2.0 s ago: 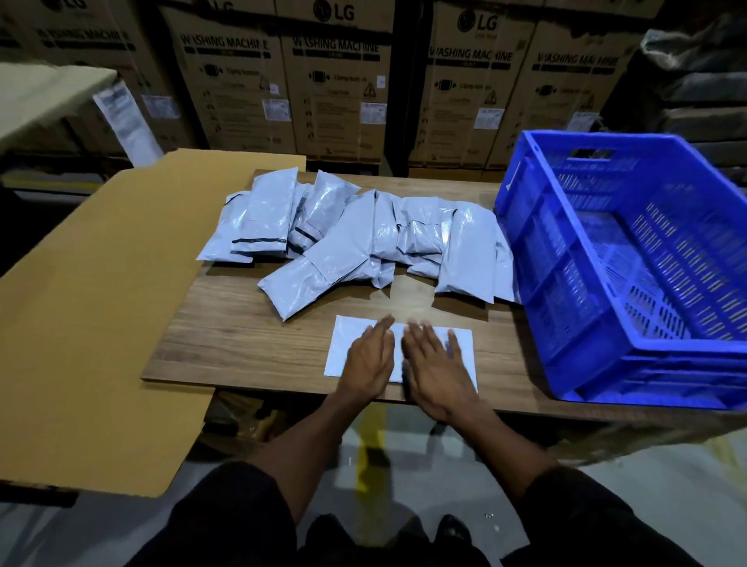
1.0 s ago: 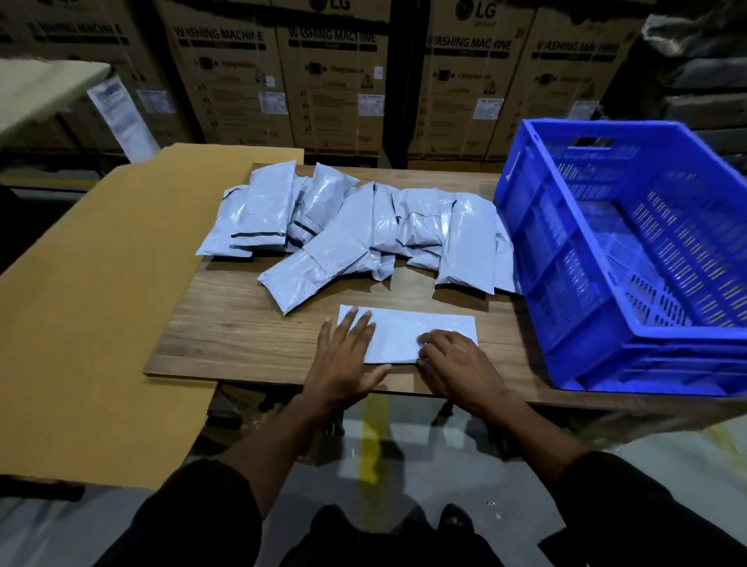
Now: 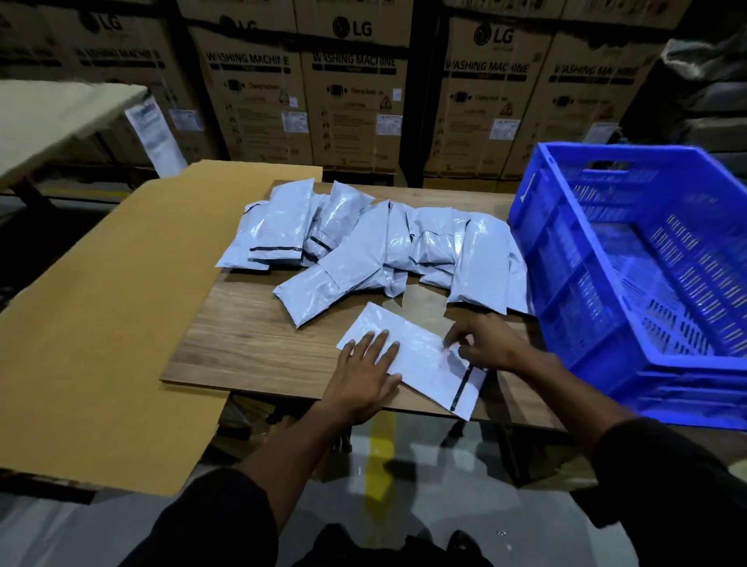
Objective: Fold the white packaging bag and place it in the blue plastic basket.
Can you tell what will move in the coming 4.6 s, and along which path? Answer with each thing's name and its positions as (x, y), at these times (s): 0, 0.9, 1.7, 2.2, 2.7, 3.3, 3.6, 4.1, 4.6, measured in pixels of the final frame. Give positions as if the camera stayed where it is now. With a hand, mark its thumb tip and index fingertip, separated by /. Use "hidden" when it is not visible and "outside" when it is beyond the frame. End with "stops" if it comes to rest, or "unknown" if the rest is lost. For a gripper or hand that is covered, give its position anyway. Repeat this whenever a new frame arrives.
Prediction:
white packaging bag with black strip: (414, 358) (407, 357) (408, 360) (402, 346) (429, 318) (717, 168) (640, 264) (614, 275) (620, 276)
left hand: (397, 374)/(393, 343) (401, 365)/(393, 335) (391, 361)/(384, 338) (385, 375)/(393, 339) (393, 334)/(382, 285) (465, 365)/(446, 350) (466, 361)/(446, 343) (466, 363)/(446, 342) (453, 361)/(439, 345)
right hand: (462, 348)/(447, 346) (420, 369)/(433, 340) (420, 391)/(431, 345) (431, 373)/(431, 369) (445, 355)/(436, 344) (717, 201)/(705, 177) (651, 280)/(635, 268) (619, 293)/(619, 247) (628, 226)/(636, 222)

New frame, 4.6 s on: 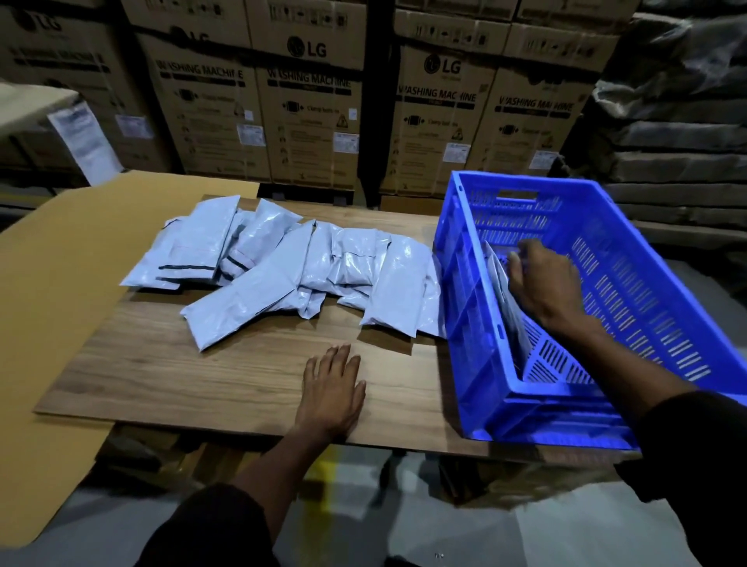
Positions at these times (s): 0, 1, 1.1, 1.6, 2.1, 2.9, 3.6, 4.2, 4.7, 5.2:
long white packaging bag: (398, 284) (383, 287) (365, 317) (334, 374) (335, 380) (336, 386) (332, 384) (325, 388) (327, 368) (322, 362)
left hand: (361, 384)/(352, 367) (308, 376)/(301, 338) (310, 379)/(304, 336) (327, 381)/(327, 360) (322, 389)/(324, 358) (302, 378)/(303, 359) (304, 387)/(304, 355) (300, 404)/(297, 359) (278, 380)/(297, 360) (277, 353)/(278, 314)
right hand: (513, 255)/(523, 251) (364, 326)/(395, 297) (352, 358)/(380, 319) (332, 390)/(334, 358) (334, 396)/(341, 365) (307, 388)/(312, 357) (340, 391)/(358, 355) (328, 422)/(342, 365) (335, 418)/(303, 379) (348, 376)/(315, 360)

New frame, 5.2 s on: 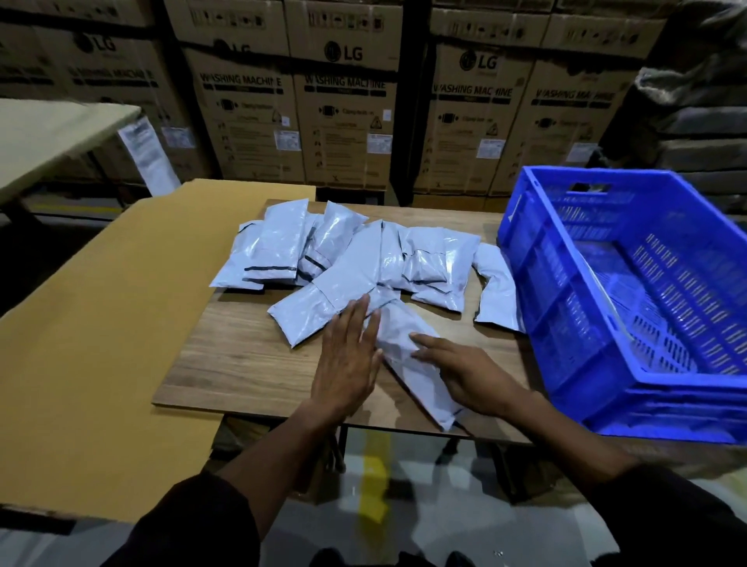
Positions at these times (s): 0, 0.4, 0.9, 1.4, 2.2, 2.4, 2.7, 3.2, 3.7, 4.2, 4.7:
long white packaging bag: (414, 357) (427, 364) (426, 367) (426, 369) (424, 366) (427, 367) (426, 368) (431, 356) (410, 337) (537, 230) (673, 249)
left hand: (375, 348)/(373, 310) (392, 381)/(385, 358) (402, 372)/(395, 354) (403, 372)/(398, 351) (408, 373)/(399, 358) (406, 379)/(400, 357) (404, 374)/(400, 351) (376, 376)/(395, 352) (387, 361)/(389, 315) (441, 379)/(425, 350) (482, 373)/(464, 356)
right hand: (447, 369)/(412, 354) (443, 346)/(436, 334) (417, 369)/(411, 345) (415, 374)/(411, 343) (421, 373)/(420, 342) (417, 379)/(416, 346) (425, 402)/(430, 351) (431, 392)/(414, 352) (425, 383)/(420, 373) (544, 260)/(525, 233) (672, 267)/(655, 244)

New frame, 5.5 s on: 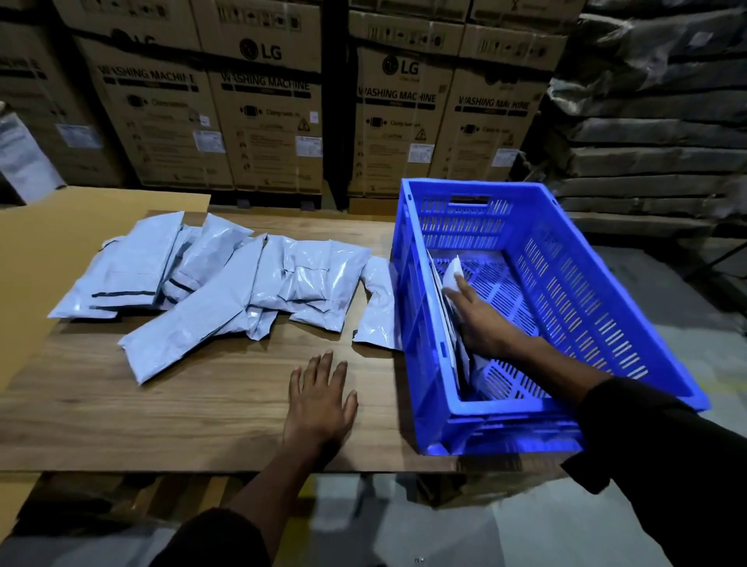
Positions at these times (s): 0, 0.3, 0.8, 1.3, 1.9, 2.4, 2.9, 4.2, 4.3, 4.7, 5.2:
small white packaging bag: (306, 274) (306, 274) (306, 274) (303, 271) (302, 280) (265, 402) (280, 399) (283, 410) stops
left hand: (351, 397)/(340, 374) (350, 399)/(340, 376) (306, 398)/(303, 381) (239, 400)/(241, 375) (236, 398)/(235, 370) (238, 402)/(251, 367) (265, 419)/(266, 389) (268, 424)/(268, 392) (269, 425)/(268, 390) (254, 411)/(261, 394) (251, 420)/(254, 389)
right hand: (470, 323)/(450, 295) (458, 312)/(463, 281) (349, 234)/(354, 216) (293, 312)/(294, 275) (303, 317)/(298, 285) (290, 442)/(278, 437) (268, 421)/(284, 386) (276, 435)/(279, 388) (277, 435)/(279, 388) (265, 417)/(269, 384) (267, 423)/(274, 390)

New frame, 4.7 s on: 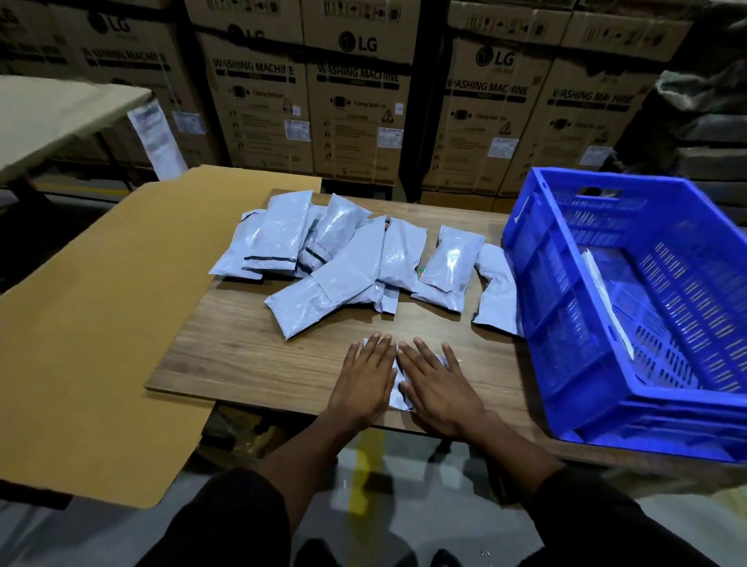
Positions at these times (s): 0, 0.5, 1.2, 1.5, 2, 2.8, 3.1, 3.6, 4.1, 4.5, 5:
left hand: (389, 375)/(388, 362) (386, 383)/(382, 356) (386, 383)/(384, 348) (381, 371)/(378, 338) (374, 383)/(379, 355) (361, 382)/(375, 346) (351, 381)/(373, 347) (395, 380)/(397, 354) (386, 379)/(383, 353) (381, 387)/(383, 356) (391, 387)/(385, 345)
right hand: (404, 381)/(401, 353) (402, 387)/(402, 359) (441, 391)/(444, 356) (446, 390)/(452, 353) (395, 386)/(394, 358) (438, 392)/(434, 356) (445, 393)/(435, 358) (406, 390)/(402, 365) (404, 389)/(402, 362) (428, 391)/(426, 356) (418, 405)/(421, 399)

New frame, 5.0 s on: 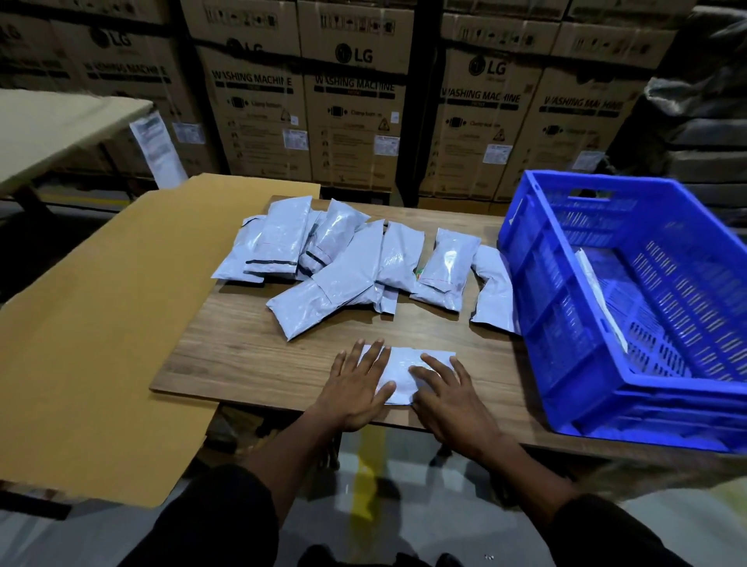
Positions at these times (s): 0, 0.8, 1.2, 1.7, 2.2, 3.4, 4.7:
small white packaging bag: (405, 375) (405, 352) (410, 356) (410, 359) (410, 359) (408, 367) (411, 367)
left hand: (391, 384)/(385, 344) (375, 347)/(367, 308) (391, 363)/(389, 357) (390, 362)/(390, 350) (388, 362)/(388, 344) (388, 372)/(385, 356) (386, 360)/(384, 334)
right hand: (418, 402)/(421, 396) (438, 365)/(418, 361) (418, 367)/(412, 357) (405, 381)/(403, 348) (390, 379)/(402, 340) (404, 397)/(403, 361) (443, 364)/(426, 363)

